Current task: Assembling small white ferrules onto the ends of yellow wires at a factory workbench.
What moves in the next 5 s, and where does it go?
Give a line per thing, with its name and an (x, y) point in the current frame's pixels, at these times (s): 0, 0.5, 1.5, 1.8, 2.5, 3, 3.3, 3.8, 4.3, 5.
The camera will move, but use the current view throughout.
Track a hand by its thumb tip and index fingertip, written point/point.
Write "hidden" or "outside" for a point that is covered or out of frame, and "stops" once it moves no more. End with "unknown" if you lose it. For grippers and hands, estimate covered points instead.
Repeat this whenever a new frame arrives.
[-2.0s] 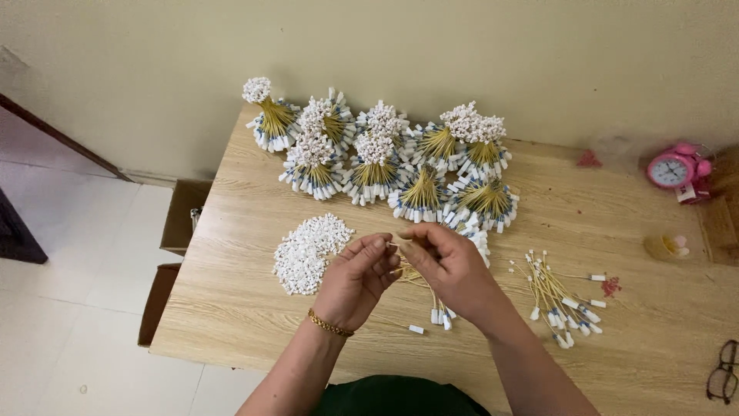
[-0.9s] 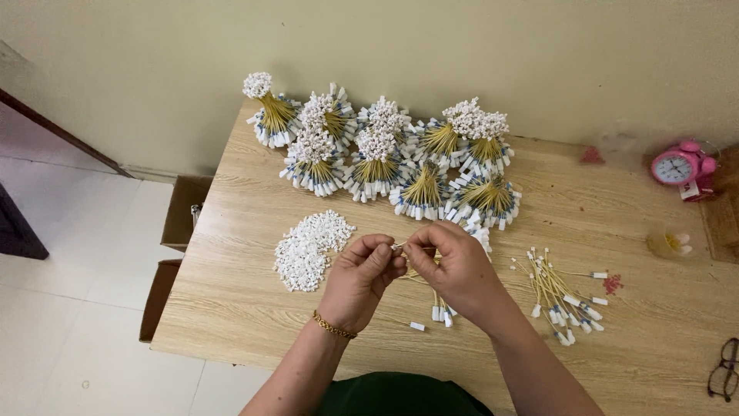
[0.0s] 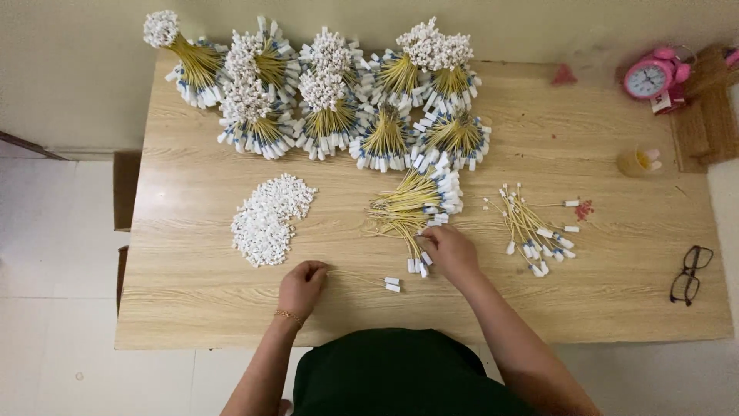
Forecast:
yellow wire with white and blue end: (412, 245) (412, 248) (408, 216) (400, 237) (385, 242) (388, 211) (369, 232) (386, 255) (402, 244) (382, 217)
left hand: (326, 271)/(326, 267) (338, 267)/(338, 259) (363, 253)/(360, 224) (400, 253)/(400, 227) (383, 242)/(390, 261) (327, 220)/(329, 232) (358, 243)/(358, 244) (361, 272)/(361, 277) (317, 194)/(318, 194) (323, 211)/(322, 196)
right hand: (421, 244)/(421, 235) (404, 264)/(424, 260) (434, 225)/(445, 211) (407, 251)/(413, 216) (405, 251)/(397, 252) (440, 215)/(443, 207) (363, 247)/(359, 237) (377, 252)/(376, 257) (390, 248)/(391, 252) (362, 223)/(358, 222)

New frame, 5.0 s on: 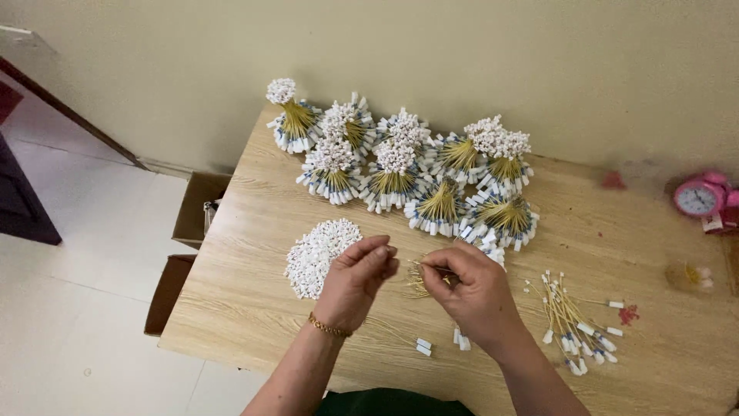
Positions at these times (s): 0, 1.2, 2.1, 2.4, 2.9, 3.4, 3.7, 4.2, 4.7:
yellow wire with white and blue end: (441, 269) (439, 280) (462, 286) (455, 290) (431, 289) (442, 301) (441, 301) (430, 279) (393, 325)
small white ferrule: (389, 246) (400, 272) (408, 278) (410, 284) (402, 277) (405, 286) (407, 285) (378, 304) (362, 315)
left hand: (385, 254)/(386, 241) (392, 275)/(399, 263) (402, 282)/(405, 273) (403, 286)/(407, 280) (394, 276)/(398, 269) (397, 288)/(401, 277) (398, 287)/(402, 277) (394, 276)/(397, 270) (360, 318)/(359, 309)
right hand: (424, 270)/(421, 268) (422, 278)/(420, 285) (421, 288)/(421, 288) (417, 290)/(420, 294) (416, 306)/(414, 291) (421, 297)/(429, 292) (427, 295)/(432, 299) (411, 284)/(416, 280) (451, 334)/(465, 328)

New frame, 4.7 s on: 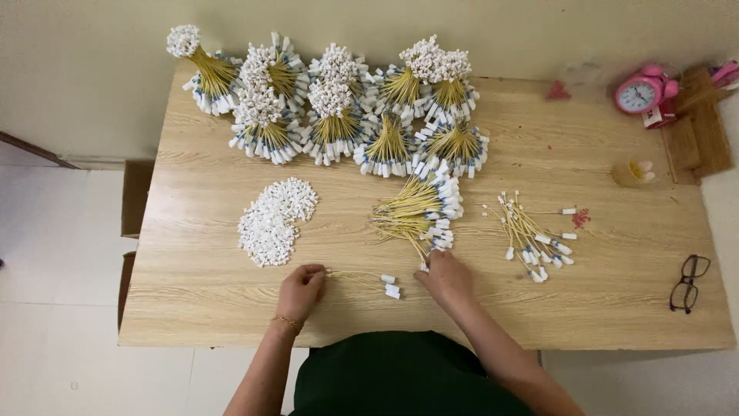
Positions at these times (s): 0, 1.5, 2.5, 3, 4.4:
yellow wire with white and blue end: (418, 248) (402, 230) (409, 247) (416, 239) (401, 215)
left hand: (328, 276)/(325, 269) (334, 246)/(336, 253) (311, 239)/(310, 234) (311, 219)/(306, 219) (353, 225)/(360, 228)
right hand: (418, 273)/(430, 264) (441, 242)/(448, 183) (394, 250)/(392, 250) (401, 244)/(402, 240) (366, 229)/(370, 231)

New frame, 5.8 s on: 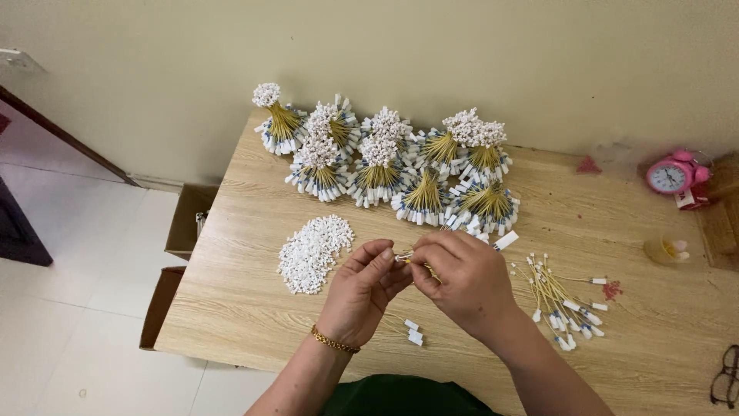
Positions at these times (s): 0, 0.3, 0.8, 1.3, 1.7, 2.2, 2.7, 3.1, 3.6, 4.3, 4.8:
yellow wire with white and blue end: (433, 259) (433, 259) (420, 266) (385, 305) (387, 318) stops
yellow wire with white and blue end: hidden hidden hidden hidden (442, 275) (437, 271) (425, 271) (426, 257) (404, 283) (429, 297) (442, 260)
small white ferrule: (397, 257) (398, 259) (395, 257) (369, 290) (356, 307) stops
left hand: (388, 256)/(387, 249) (392, 257)/(392, 252) (388, 261)/(386, 253) (359, 292)/(357, 285) (351, 310)/(345, 305) (373, 294)/(373, 285) (431, 275)/(430, 275) (370, 262)/(370, 269) (391, 287)/(391, 287) (349, 256)/(349, 253) (379, 241)/(376, 238)
right hand: (411, 259)/(417, 259) (406, 261)/(411, 264) (409, 256)/(409, 260) (395, 310)/(390, 296) (467, 282)/(466, 279) (457, 276)/(459, 274) (443, 281)/(445, 274) (474, 261)/(479, 257) (401, 285)/(392, 286) (415, 298)/(415, 296) (425, 262)/(425, 257)

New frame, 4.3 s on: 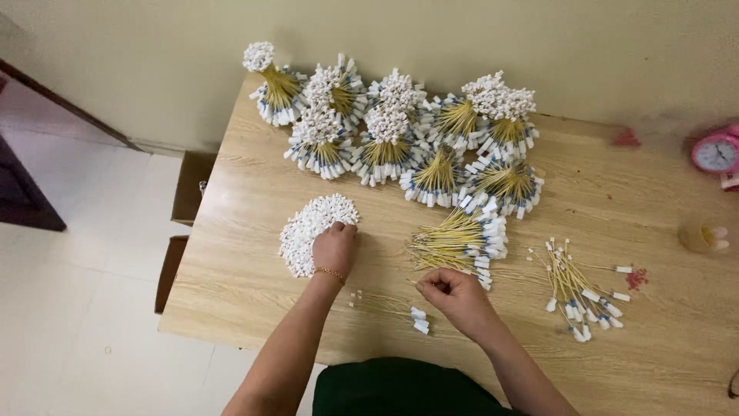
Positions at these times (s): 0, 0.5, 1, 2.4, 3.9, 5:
yellow wire with white and blue end: (436, 287) (453, 258) (439, 268) (448, 265) (445, 264) (436, 262)
left hand: (354, 235)/(354, 232) (385, 226)/(382, 222) (396, 253)/(403, 245) (399, 255)/(408, 247) (400, 259)/(407, 255) (390, 244)/(398, 235)
right hand: (422, 288)/(422, 285) (433, 260)/(435, 254) (426, 271)/(426, 271) (433, 266)/(433, 276) (432, 268)/(432, 278) (421, 271)/(420, 271)

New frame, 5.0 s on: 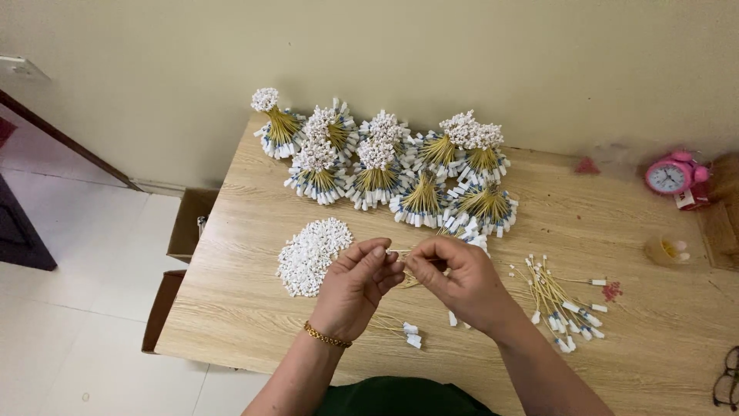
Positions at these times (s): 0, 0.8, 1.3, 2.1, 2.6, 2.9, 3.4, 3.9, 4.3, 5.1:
yellow wire with white and blue end: (420, 260) (425, 251) (411, 254) (395, 324) stops
yellow wire with white and blue end: hidden hidden hidden (446, 266) (430, 273) (432, 266) (402, 274) (408, 304) (435, 283) (441, 265)
small white ferrule: (389, 251) (397, 259) (379, 269) hidden hidden hidden hidden hidden (354, 314) hidden
left hand: (380, 250)/(387, 243) (390, 264)/(394, 258) (374, 269)/(378, 263) (379, 277)/(381, 260) (432, 272)/(434, 273) (397, 276)/(398, 283) (392, 277)/(391, 286) (395, 310)/(395, 314) (338, 273)/(335, 266) (387, 255)/(387, 245)
right hand: (407, 264)/(406, 265) (405, 262)/(410, 274) (427, 253)/(427, 250) (470, 271)/(471, 268) (445, 277)/(443, 255) (461, 266)/(466, 247) (400, 280)/(394, 275) (401, 304)/(401, 308) (421, 284)/(421, 285) (419, 264)/(421, 260)

